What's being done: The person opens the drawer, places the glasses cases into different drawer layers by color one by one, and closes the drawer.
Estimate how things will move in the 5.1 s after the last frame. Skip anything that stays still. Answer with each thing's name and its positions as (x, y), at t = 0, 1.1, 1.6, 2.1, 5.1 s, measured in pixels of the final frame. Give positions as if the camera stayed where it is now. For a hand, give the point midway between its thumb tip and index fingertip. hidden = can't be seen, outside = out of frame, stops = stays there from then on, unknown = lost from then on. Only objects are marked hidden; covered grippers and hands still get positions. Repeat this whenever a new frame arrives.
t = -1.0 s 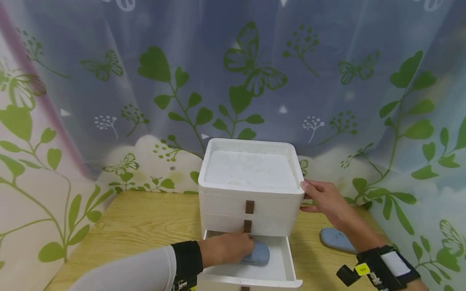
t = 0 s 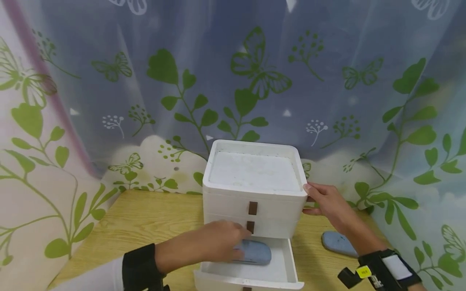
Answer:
blue glasses case: (248, 251) (231, 249) stops
blue glasses case: (345, 245) (345, 245) (345, 245) (345, 245) (333, 254)
left hand: (246, 238) (211, 171) stops
right hand: (298, 182) (299, 182) (301, 184) (313, 201) (317, 245)

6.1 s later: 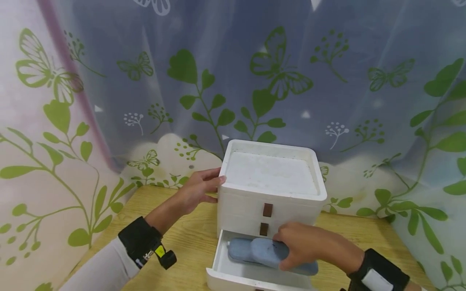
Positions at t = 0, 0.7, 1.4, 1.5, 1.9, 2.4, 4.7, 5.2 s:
blue glasses case: (284, 257) (268, 264) (264, 271) (264, 271) (264, 273) (264, 273) (265, 266) (265, 266)
right hand: (276, 253) (262, 259) (262, 266) stops

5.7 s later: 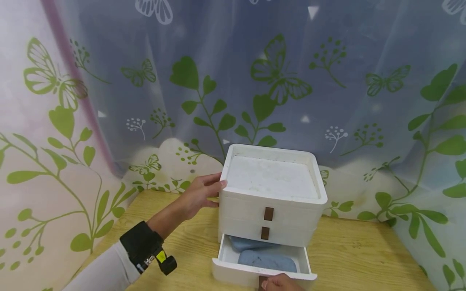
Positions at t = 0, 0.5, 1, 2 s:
white drawer with brown pull tab: (263, 266) (264, 261) (264, 253) hidden
right hand: (264, 283) (262, 274) (261, 262) unknown

